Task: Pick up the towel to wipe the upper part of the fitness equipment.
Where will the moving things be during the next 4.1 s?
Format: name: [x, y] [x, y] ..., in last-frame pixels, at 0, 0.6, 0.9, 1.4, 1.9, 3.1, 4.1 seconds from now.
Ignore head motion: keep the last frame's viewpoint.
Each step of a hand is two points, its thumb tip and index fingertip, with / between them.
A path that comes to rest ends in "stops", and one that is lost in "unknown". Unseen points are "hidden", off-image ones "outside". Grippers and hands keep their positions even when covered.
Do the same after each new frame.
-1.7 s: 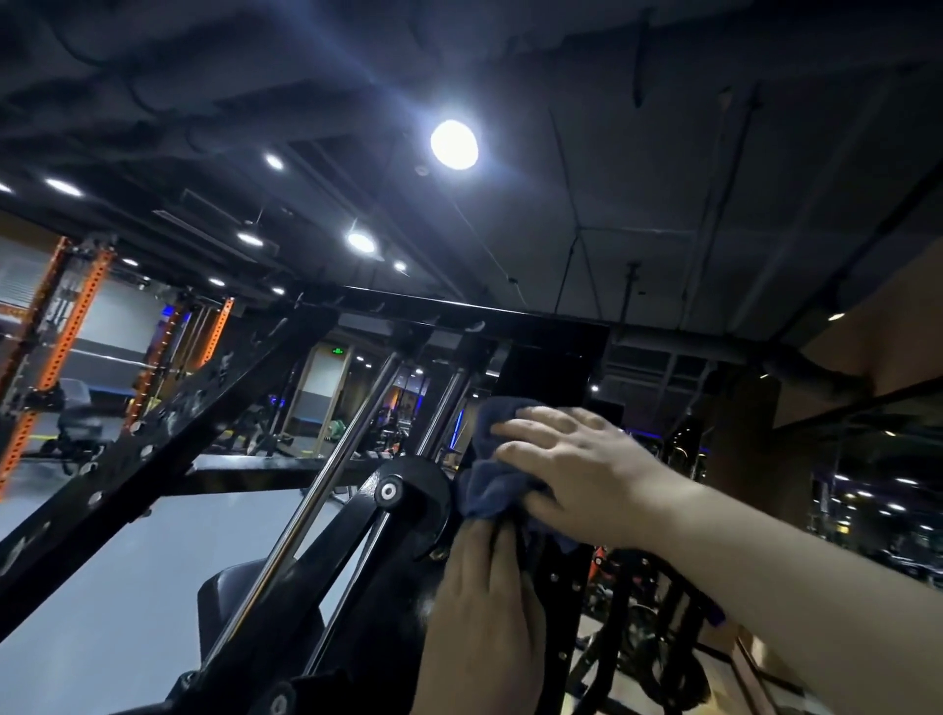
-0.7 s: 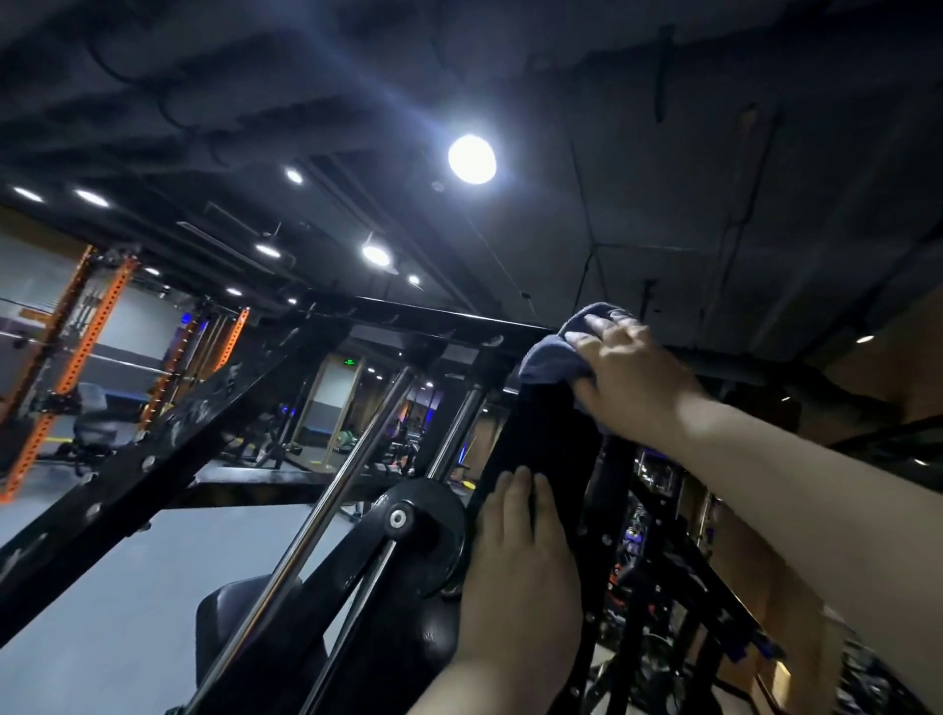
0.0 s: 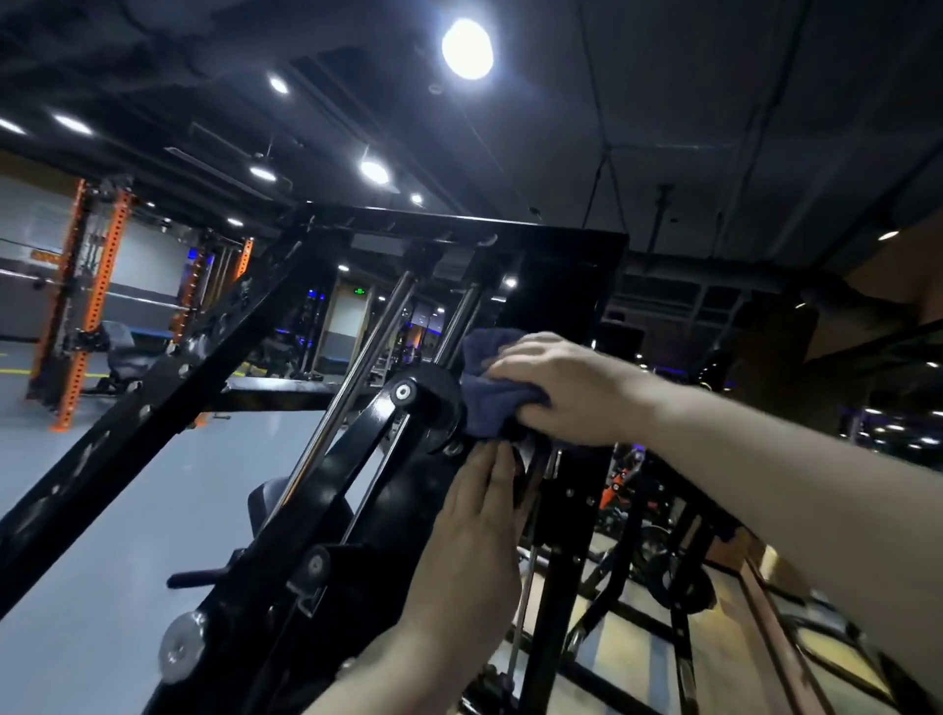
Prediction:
dark blue towel: [497, 383] [492, 446] [411, 546] [390, 644] outside outside outside
left hand: [514, 507]/[503, 433] [455, 604]/[462, 532] [418, 695]/[440, 623] outside/[353, 640] outside outside outside
right hand: [521, 413]/[490, 394] [541, 504]/[511, 452] [443, 612]/[418, 576] [388, 640]/[360, 577] [408, 660]/[405, 578] outside/[330, 675] outside

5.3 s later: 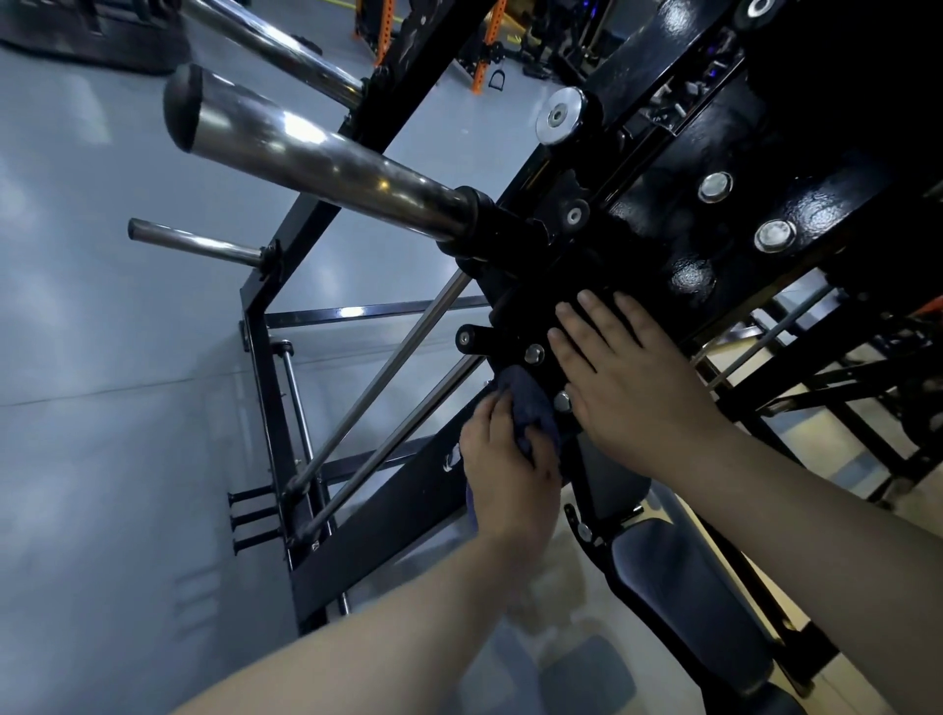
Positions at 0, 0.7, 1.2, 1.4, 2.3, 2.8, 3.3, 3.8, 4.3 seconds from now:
dark blue towel: [526, 413] [518, 417] [503, 428] [489, 422] [493, 417] [469, 412] [468, 428] [436, 457] [417, 473]
left hand: [525, 428]/[514, 402] [518, 432]/[517, 422] [503, 435]/[494, 414] [493, 428]/[490, 412] [507, 429]/[495, 398] [470, 423]/[463, 400] [481, 428]/[461, 406] [441, 461]/[425, 439] [414, 473]/[404, 456]
right hand: [568, 377]/[565, 319] [541, 387]/[534, 334] [536, 390]/[529, 334] [531, 393]/[527, 347] [524, 395]/[520, 343] [526, 397]/[521, 347] [512, 414]/[507, 365] [512, 412]/[507, 370] [487, 450]/[479, 410]

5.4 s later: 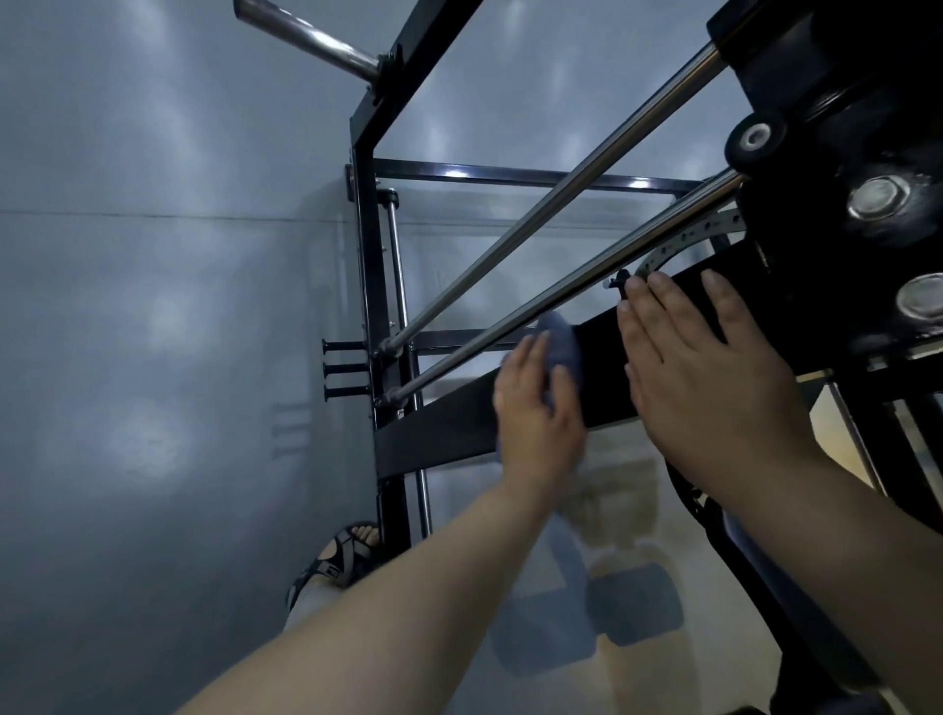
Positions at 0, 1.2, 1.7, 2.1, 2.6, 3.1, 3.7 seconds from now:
dark blue towel: [554, 358] [708, 295] [723, 260] [664, 317] [610, 327] [548, 355] [558, 375]
left hand: [552, 367]/[540, 337] [724, 324]/[705, 266] [750, 291]/[713, 232] [645, 312]/[629, 294] [608, 340]/[591, 307] [542, 363]/[529, 332] [558, 370]/[549, 356]
right hand: [636, 357]/[642, 285] [786, 318]/[775, 219] [877, 314]/[877, 216] [920, 287]/outside [885, 280]/[894, 179] [634, 357]/[634, 275] [675, 353]/[675, 311]

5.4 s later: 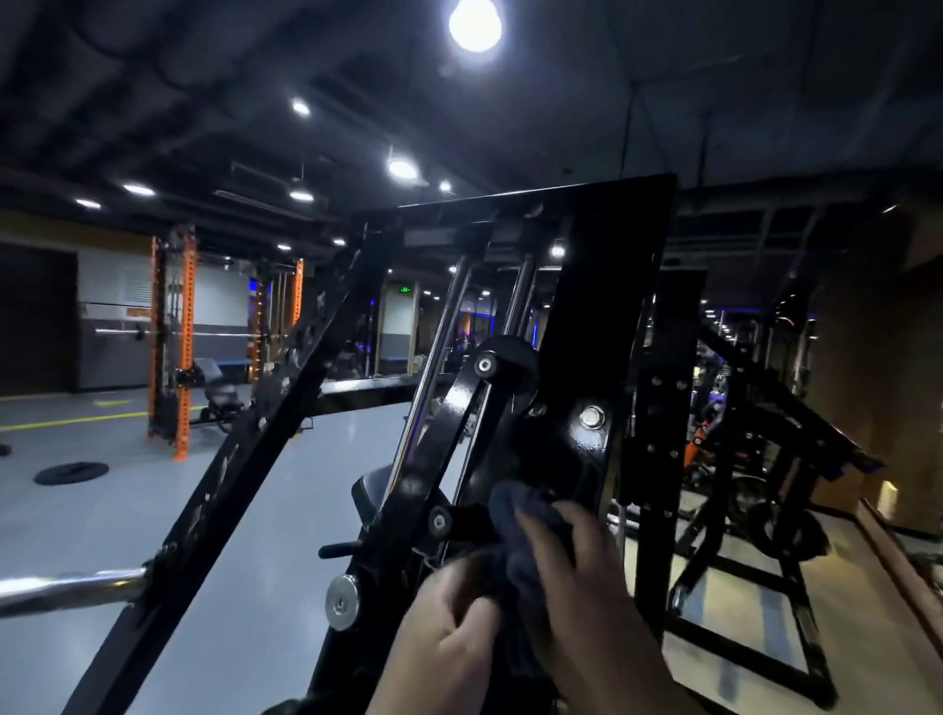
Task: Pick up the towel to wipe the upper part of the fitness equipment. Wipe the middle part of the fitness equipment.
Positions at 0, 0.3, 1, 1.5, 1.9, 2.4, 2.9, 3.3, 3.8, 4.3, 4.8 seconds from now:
dark blue towel: [519, 545] [517, 487] [562, 385] [563, 328] [568, 245] [586, 252] [591, 264] [597, 249] [570, 247] [505, 242] [497, 240]
left hand: [467, 635]/[493, 572] [504, 531]/[498, 538] [508, 361]/[522, 340] [528, 346]/[540, 330] [556, 271]/[551, 258] [596, 186]/[608, 199] [610, 229]/[623, 181] [606, 197]/[606, 180] [574, 208]/[578, 215] [515, 195]/[525, 204] [495, 206]/[496, 190]
right hand: [524, 607]/[523, 507] [515, 557]/[522, 496] [579, 399]/[586, 357] [578, 328]/[589, 302] [574, 268]/[588, 232] [542, 265]/[604, 188] [593, 274]/[623, 177] [620, 233]/[622, 179] [600, 227]/[608, 181] [582, 227]/[607, 181] [584, 231]/[607, 181]

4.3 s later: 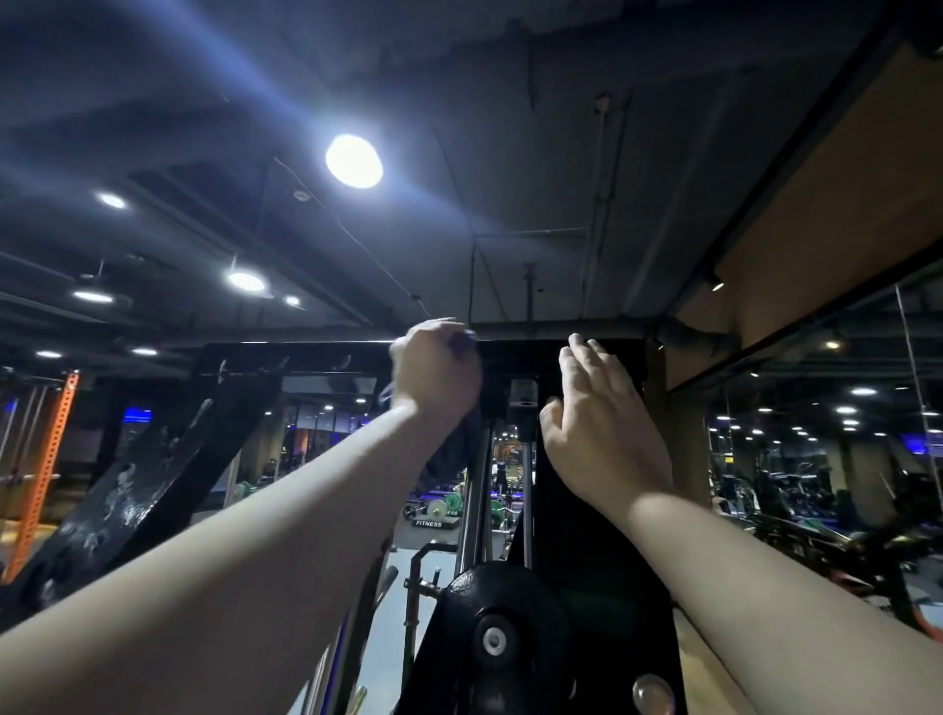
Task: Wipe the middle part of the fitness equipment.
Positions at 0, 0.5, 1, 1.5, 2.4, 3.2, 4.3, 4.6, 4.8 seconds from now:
dark blue towel: [451, 405] [429, 396] [443, 343] [547, 352] [477, 370] [476, 359] [366, 372] [323, 379] [323, 381]
left hand: [465, 350]/[475, 360] [429, 356]/[425, 337] [443, 353]/[457, 329] [558, 357]/[565, 344] [494, 344]/[483, 328] [481, 377]/[488, 342] [391, 351]/[389, 349] [342, 353]/[345, 342] unknown
right hand: [555, 394]/[570, 342] [554, 398]/[570, 342] [557, 394]/[571, 344] [564, 396]/[591, 349] [582, 396]/[595, 350] [569, 408]/[589, 361] [441, 396]/[476, 336] [428, 399]/[471, 336] [420, 389]/[468, 337]

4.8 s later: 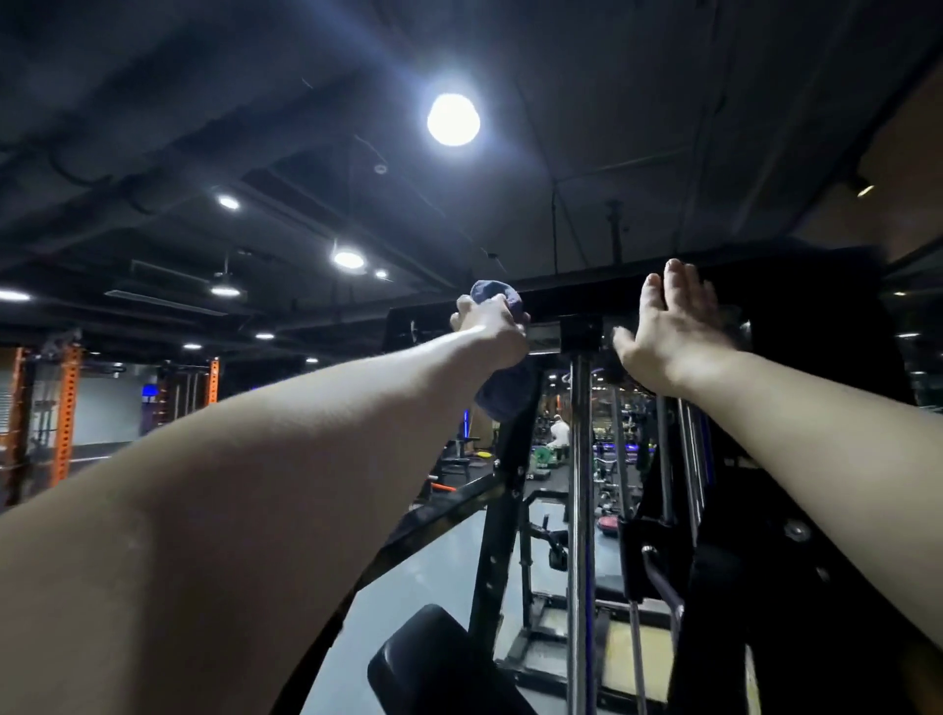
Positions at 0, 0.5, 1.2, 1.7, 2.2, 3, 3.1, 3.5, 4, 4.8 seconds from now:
dark blue towel: [511, 328] [513, 332] [526, 328] [521, 330] [536, 332] [463, 344] [459, 344] [447, 343] [452, 346] [464, 342]
right hand: [616, 324]/[656, 269] [503, 324]/[510, 304] [516, 313]/[535, 287] [515, 310]/[529, 292] [538, 308]/[547, 297] [456, 326]/[467, 298] [453, 325]/[459, 300] [430, 326]/[445, 298] [423, 326]/[450, 298] [447, 329]/[449, 302]

